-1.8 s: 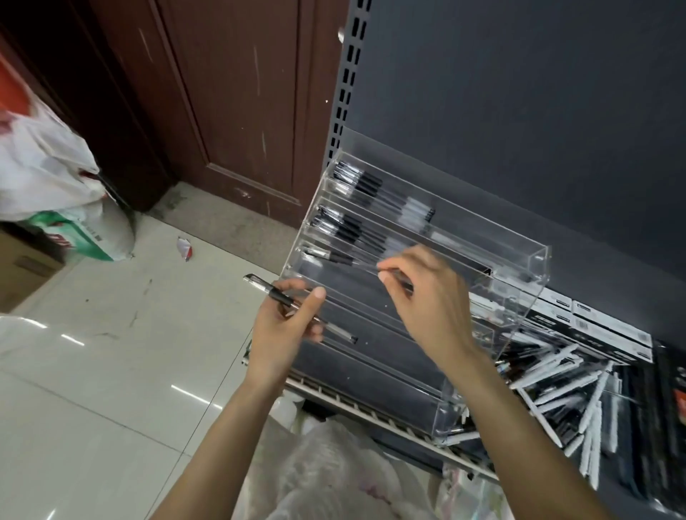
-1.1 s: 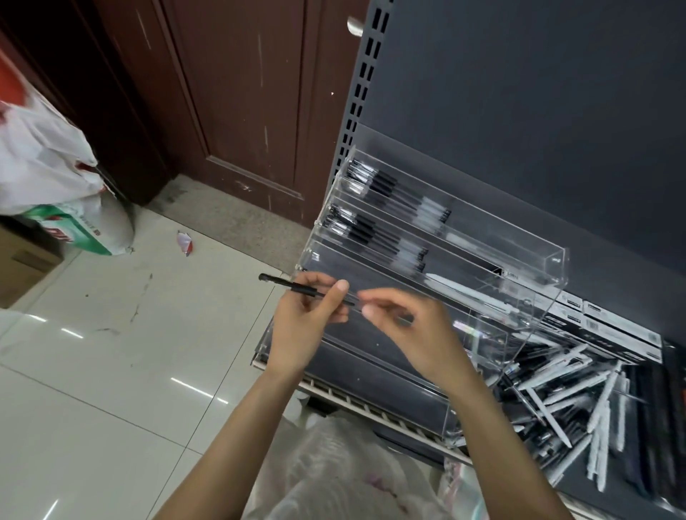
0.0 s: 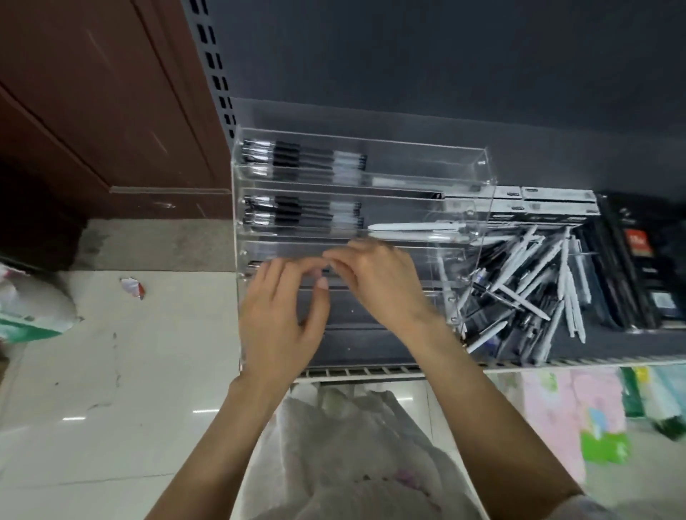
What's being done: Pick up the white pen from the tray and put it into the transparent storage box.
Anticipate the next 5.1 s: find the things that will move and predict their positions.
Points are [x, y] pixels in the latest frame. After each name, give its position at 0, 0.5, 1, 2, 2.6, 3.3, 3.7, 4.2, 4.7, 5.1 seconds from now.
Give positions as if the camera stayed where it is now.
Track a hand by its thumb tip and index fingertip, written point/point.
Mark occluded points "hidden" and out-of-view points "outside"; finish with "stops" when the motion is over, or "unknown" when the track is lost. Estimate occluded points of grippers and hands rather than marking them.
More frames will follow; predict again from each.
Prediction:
white pen: hidden hidden hidden [531, 309] [577, 346] [561, 333] [560, 325] [520, 334] [338, 337] [260, 334]
clear pen with black grip: hidden hidden hidden [537, 278] [591, 314] [610, 254] [559, 289] [522, 316] [333, 313] [329, 256]
clear pen with black grip: hidden hidden hidden [533, 279] [582, 317] [552, 295] [549, 292] [516, 324] [330, 325] [257, 324]
left hand: [318, 275]/[325, 261] [517, 349]/[514, 329] [501, 345]/[483, 317] [540, 275]/[552, 269] [596, 314]/[600, 306] [554, 293]/[568, 280] [553, 290]/[563, 278] [497, 298]/[515, 288] [330, 311]/[355, 327] [244, 313]/[257, 303]
right hand: [337, 258]/[327, 255] [545, 341]/[540, 321] [531, 345]/[534, 299] [548, 314]/[551, 281] [587, 278]/[573, 259] [640, 275]/[658, 273] [580, 310]/[582, 305] [551, 344]/[547, 329] [383, 319]/[380, 316] [366, 259]/[363, 254]

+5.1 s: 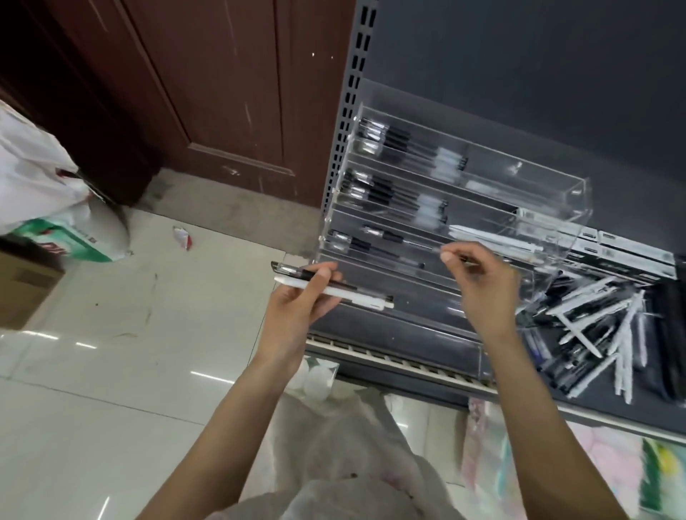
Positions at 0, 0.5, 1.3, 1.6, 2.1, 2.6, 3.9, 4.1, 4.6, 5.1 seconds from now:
white pen: [332, 293] [317, 290] [329, 279] [319, 281] [333, 274] [546, 226] [503, 232] [504, 230] [539, 235] hidden
clear pen with black grip: [407, 241] [374, 245] hidden hidden hidden hidden hidden hidden hidden hidden
clear pen with black grip: [332, 283] [316, 281] [394, 236] [376, 240] hidden hidden hidden hidden hidden hidden
left hand: [324, 270]/[336, 264] [308, 270]/[321, 266] [320, 259]/[333, 257] [312, 261]/[323, 261] [332, 256]/[340, 256] [468, 241]/[477, 222] [459, 240]/[471, 220] [470, 241]/[479, 220] [591, 333]/[585, 323] [603, 352]/[578, 324]
right hand: [442, 252]/[441, 247] [415, 252]/[398, 249] [431, 250]/[428, 243] [418, 256]/[409, 251] [375, 275]/[371, 263] [576, 249]/[580, 239] [555, 244]/[520, 227] [529, 244]/[514, 228] [591, 370]/[589, 350] [641, 401]/[645, 373]

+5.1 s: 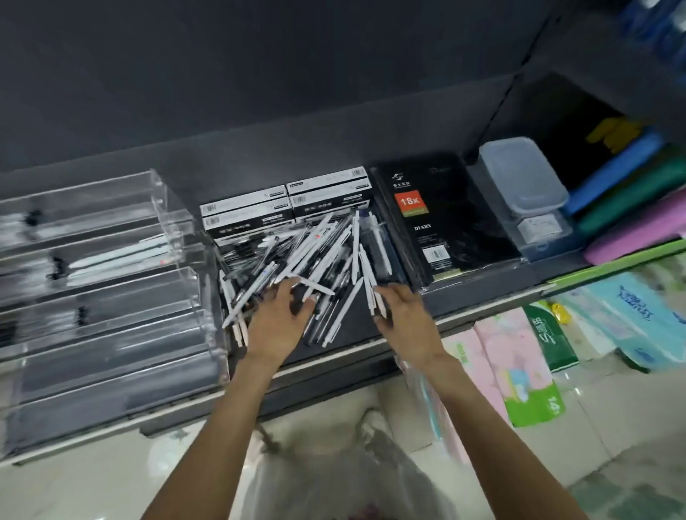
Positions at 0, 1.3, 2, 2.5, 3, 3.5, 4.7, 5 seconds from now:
white pen: hidden hidden [311, 261] [333, 248] [341, 250] [329, 257] [288, 251] [293, 242]
white pen: hidden hidden [358, 254] [354, 232] [356, 239] [345, 249] [292, 243] [298, 235]
clear pen with black grip: hidden hidden [321, 291] [340, 296] [351, 297] [341, 301] [321, 246] [328, 257]
left hand: [314, 294]/[298, 277] [326, 300]/[307, 272] [323, 274]/[331, 275] [348, 267]/[355, 267] [359, 267]/[369, 266] [347, 275]/[358, 278] [307, 245]/[310, 232] [323, 250]/[338, 253]
right hand: [378, 314]/[375, 285] [363, 301]/[362, 277] [363, 283]/[361, 262] [355, 223]/[354, 203] [356, 214]/[345, 205] [340, 220]/[336, 219] [351, 274]/[347, 270] [353, 255]/[351, 242]

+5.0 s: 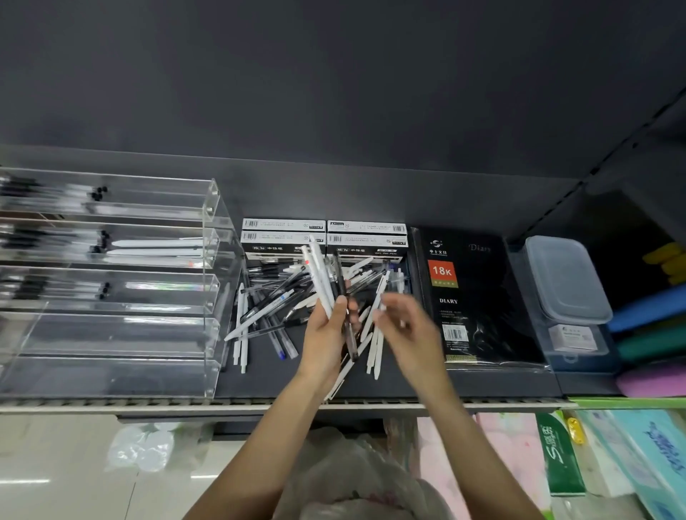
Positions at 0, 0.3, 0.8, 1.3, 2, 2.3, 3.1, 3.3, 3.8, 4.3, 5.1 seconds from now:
white pen: [316, 281] [354, 301] [387, 209] [366, 307] [242, 383] [137, 399] [166, 231] [181, 235] [175, 238] [156, 237] [156, 237]
white pen: [323, 276] [363, 298] [390, 265] [362, 313] [236, 397] [120, 414] [17, 346] [15, 322] [56, 303] [52, 294] [166, 247]
clear pen with black grip: [345, 306] [365, 325] [354, 320] [356, 324] [229, 414] [104, 433] outside outside [37, 311] [40, 305] [29, 319]
clear pen with black grip: [340, 308] [358, 330] [348, 323] [350, 330] [226, 423] [100, 443] outside outside [31, 317] [34, 311] [24, 328]
left hand: [343, 297]/[356, 305] [368, 322]/[376, 335] [349, 310]/[355, 310] [357, 315]/[356, 318] [243, 393]/[257, 378] [117, 413]/[143, 397] outside/[24, 332] outside/[18, 307] [32, 289]/[67, 291] [38, 283]/[70, 282] [23, 302]/[55, 299]
right hand: [370, 312]/[372, 298] [361, 263]/[349, 241] [437, 237]/[440, 236] [401, 344]/[401, 343] [291, 398]/[289, 400] [172, 415]/[164, 413] [161, 226]/[166, 227] [208, 235]/[194, 239] [213, 255]/[192, 253] [72, 310]/[73, 297] [193, 244]/[192, 251]

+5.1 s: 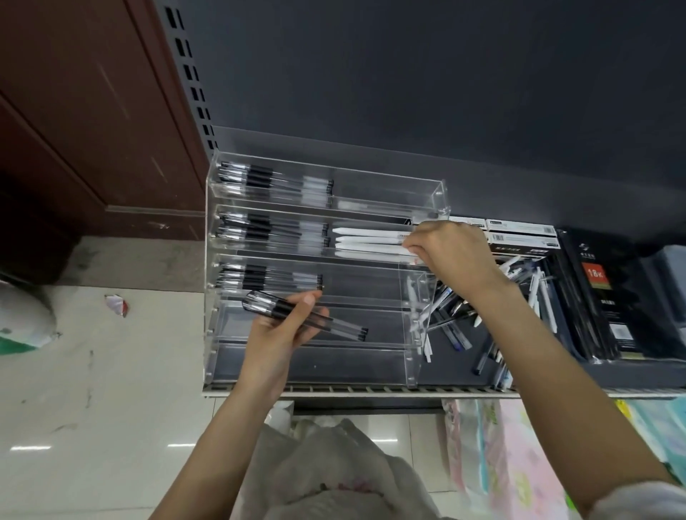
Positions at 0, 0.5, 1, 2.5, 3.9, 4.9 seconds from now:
clear pen with black grip: [308, 313] [310, 313] [287, 303] hidden hidden hidden
clear pen with black grip: [304, 322] [307, 321] [266, 354] [272, 275] hidden hidden
left hand: [308, 298]/[320, 293] [310, 296]/[321, 287] [250, 348]/[251, 342] [234, 301]/[236, 287] [484, 337]/[488, 310] [504, 286]/[487, 269]
right hand: [416, 242]/[411, 249] [341, 327]/[339, 313] [327, 316]/[323, 312] [321, 275]/[309, 270] [536, 372]/[534, 348] [518, 360]/[522, 322]

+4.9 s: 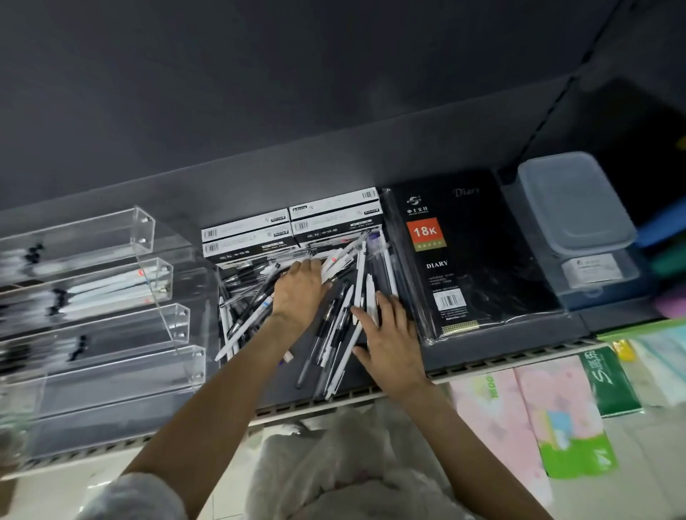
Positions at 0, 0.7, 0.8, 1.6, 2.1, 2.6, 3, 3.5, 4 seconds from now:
pair of white pens: hidden [293, 306] [287, 315] [271, 343] [278, 356] [267, 253] [238, 296] [210, 330] [210, 356]
white pen: hidden [352, 276] [349, 283] [297, 298] [301, 316] [279, 318] [215, 278] [213, 302] [225, 312]
bunch of clear pens with black grips: hidden [305, 268] [300, 275] [291, 340] [299, 349] [278, 348] [235, 318] [227, 317] [234, 356]
left hand: [330, 276]/[311, 262] [310, 281]/[329, 284] [307, 294]/[325, 296] [298, 335]/[317, 318] [308, 350]/[325, 324] [287, 356]/[299, 332] [215, 294]/[254, 299] [233, 322]/[240, 304] [232, 344]/[253, 334]
right hand: [356, 357]/[356, 312] [347, 302]/[351, 273] [342, 284]/[344, 260] [295, 274]/[287, 249] [276, 303]/[257, 287] [304, 229]/[288, 216] [276, 323]/[272, 314] [250, 317]/[250, 305] [235, 300]/[214, 296]

